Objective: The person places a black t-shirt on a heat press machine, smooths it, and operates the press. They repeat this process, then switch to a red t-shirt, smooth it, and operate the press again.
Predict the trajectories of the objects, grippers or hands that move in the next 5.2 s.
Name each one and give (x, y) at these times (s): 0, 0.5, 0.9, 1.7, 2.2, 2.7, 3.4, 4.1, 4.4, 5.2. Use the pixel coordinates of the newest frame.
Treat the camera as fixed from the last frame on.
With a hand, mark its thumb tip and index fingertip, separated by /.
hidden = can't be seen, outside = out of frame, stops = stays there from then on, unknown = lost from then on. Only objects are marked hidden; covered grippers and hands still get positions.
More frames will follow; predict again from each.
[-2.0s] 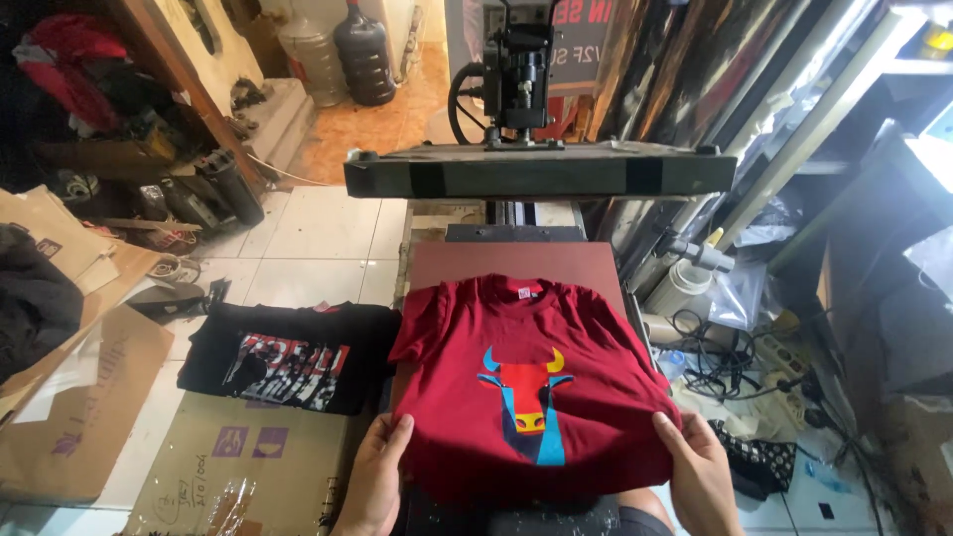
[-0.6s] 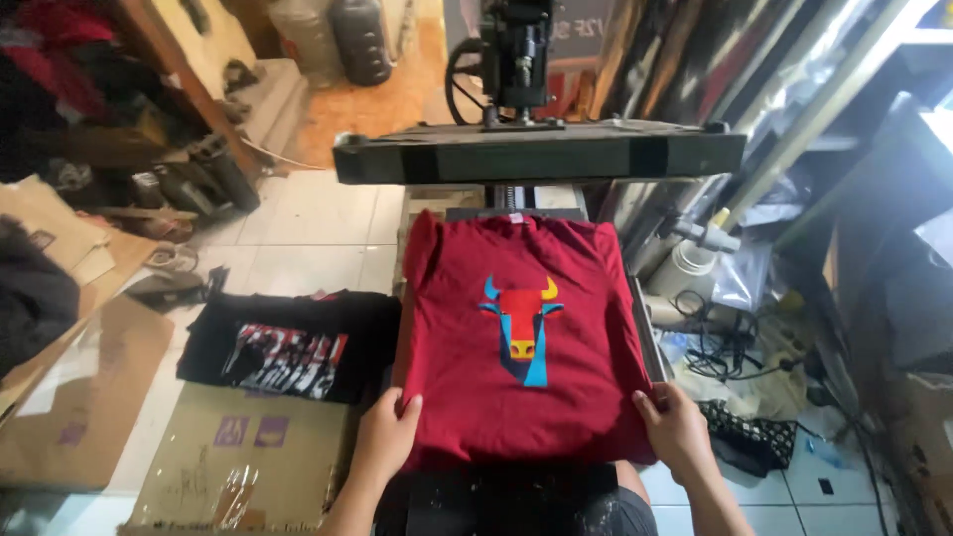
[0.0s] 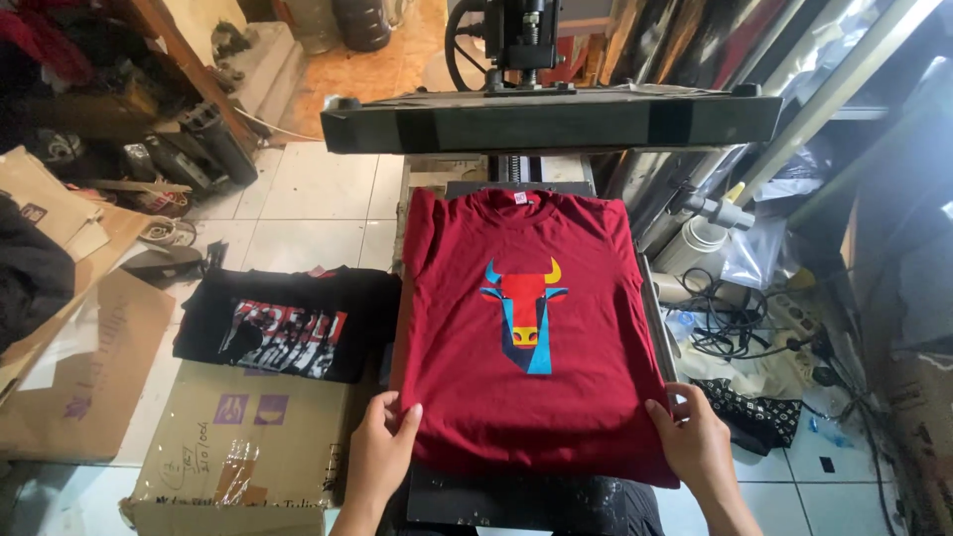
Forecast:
red t-shirt with bull print: (527, 333) (526, 346) (526, 343) (548, 375) (533, 282) (525, 322) (525, 330) (526, 314) stops
left hand: (417, 407)/(402, 399) (406, 423)/(402, 423) (403, 375)/(406, 381) (347, 285)/(360, 273) (398, 279)/(392, 283) (406, 369)/(401, 376) (402, 396)/(393, 402) (402, 381)/(391, 381) (511, 359)/(502, 318) (481, 365)/(461, 312)
right hand: (651, 404)/(665, 391) (660, 422)/(664, 428) (663, 380)/(665, 382) (743, 309)/(768, 256) (657, 291)/(671, 272) (641, 379)/(656, 343) (649, 393)/(665, 379) (653, 391)/(672, 369) (521, 358)/(532, 317) (570, 314)/(589, 278)

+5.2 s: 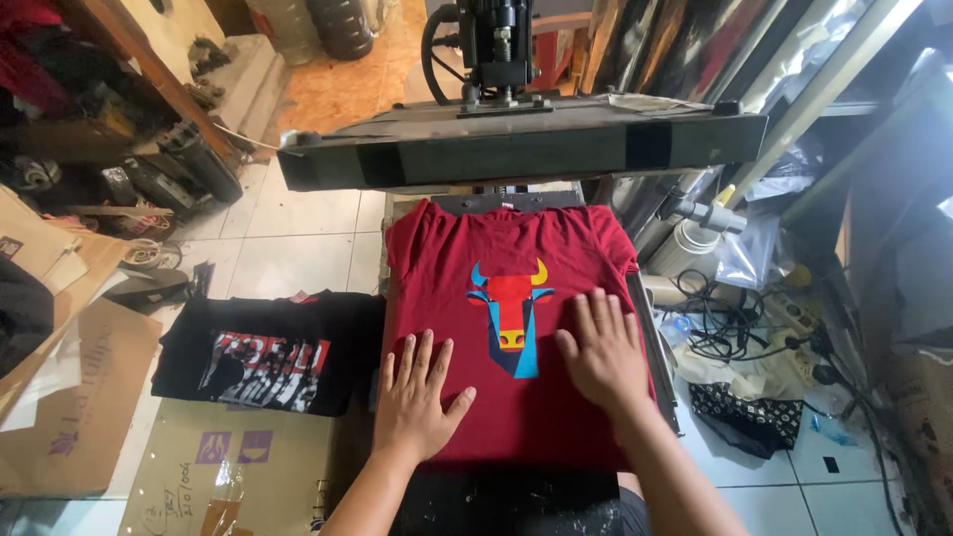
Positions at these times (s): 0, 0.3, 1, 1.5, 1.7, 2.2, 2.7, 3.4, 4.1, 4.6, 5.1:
left hand: (470, 393)/(448, 339) (484, 345)/(464, 306) (474, 338)/(454, 293) (478, 340)/(446, 290) (460, 340)/(439, 292) (475, 342)/(453, 299) (501, 387)/(485, 339) (512, 407)/(504, 362) (470, 408)/(455, 361) (474, 308)/(465, 273) (505, 372)/(490, 327)
right hand: (561, 335)/(580, 296) (564, 334)/(587, 299) (554, 289)/(570, 257) (473, 283)/(489, 249) (448, 295)/(443, 264) (534, 334)/(548, 296) (545, 396)/(558, 348) (520, 409)/(528, 362) (533, 369)/(547, 325) stops

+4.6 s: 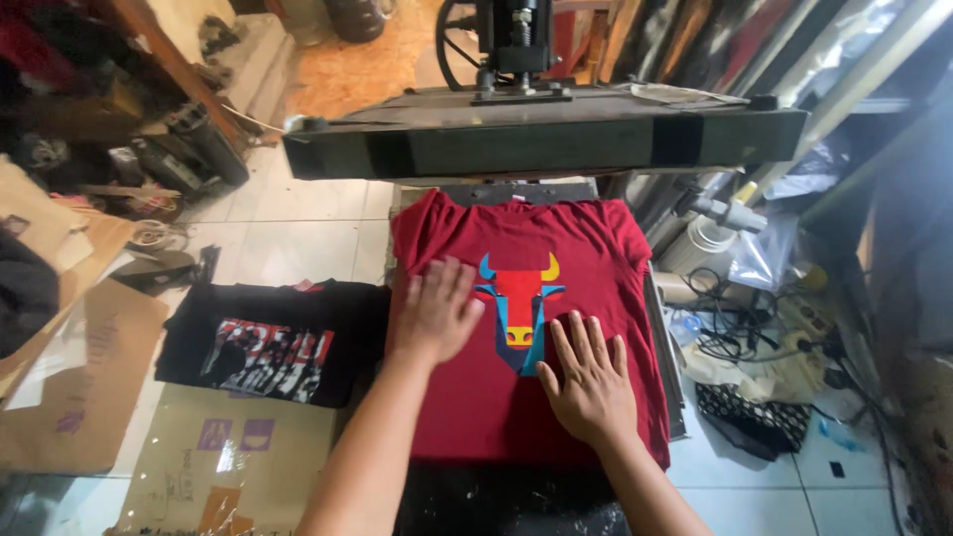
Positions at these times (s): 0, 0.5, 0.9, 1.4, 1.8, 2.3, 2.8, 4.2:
left hand: (479, 305)/(470, 268) (509, 372)/(495, 325) (509, 374)/(495, 324) (509, 370)/(487, 322) (484, 402)/(459, 354) (480, 404)/(457, 353) (465, 429)/(445, 379) (393, 458)/(384, 440)
right hand: (538, 368)/(554, 324) (540, 367)/(556, 325) (512, 344)/(520, 303) (536, 383)/(551, 337) (571, 392)/(587, 351) (523, 392)/(530, 347) (594, 436)/(606, 386) (668, 453)/(677, 451)

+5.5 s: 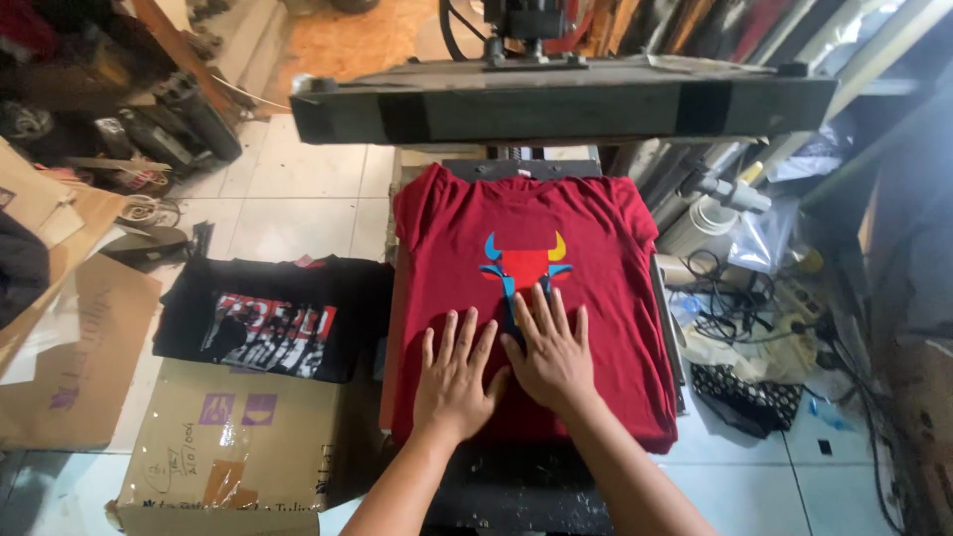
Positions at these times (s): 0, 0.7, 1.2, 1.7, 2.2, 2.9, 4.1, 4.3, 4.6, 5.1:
left hand: (503, 372)/(494, 322) (507, 374)/(494, 326) (501, 351)/(488, 304) (500, 351)/(489, 303) (499, 359)/(483, 307) (430, 444)/(418, 394) (504, 440)/(496, 387) (493, 443)/(486, 388) (454, 441)/(439, 394) (423, 433)/(373, 389)
right hand: (504, 340)/(517, 295) (511, 357)/(532, 308) (514, 359)/(525, 311) (525, 318)/(543, 275) (573, 379)/(590, 331) (617, 435)/(631, 384) (562, 436)/(566, 396) (574, 444)/(576, 394) (608, 442)/(625, 402) (637, 419)/(668, 406)

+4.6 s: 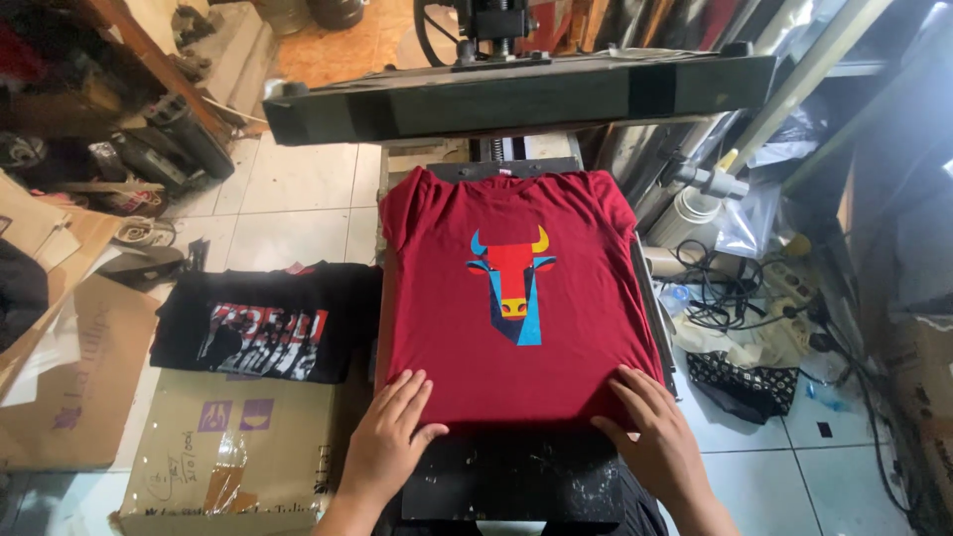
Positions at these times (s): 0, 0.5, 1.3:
left hand: (447, 428)/(430, 383) (417, 424)/(367, 384) (417, 421)/(371, 388)
right hand: (597, 421)/(611, 381) (625, 399)/(656, 385) (627, 401)/(657, 387)

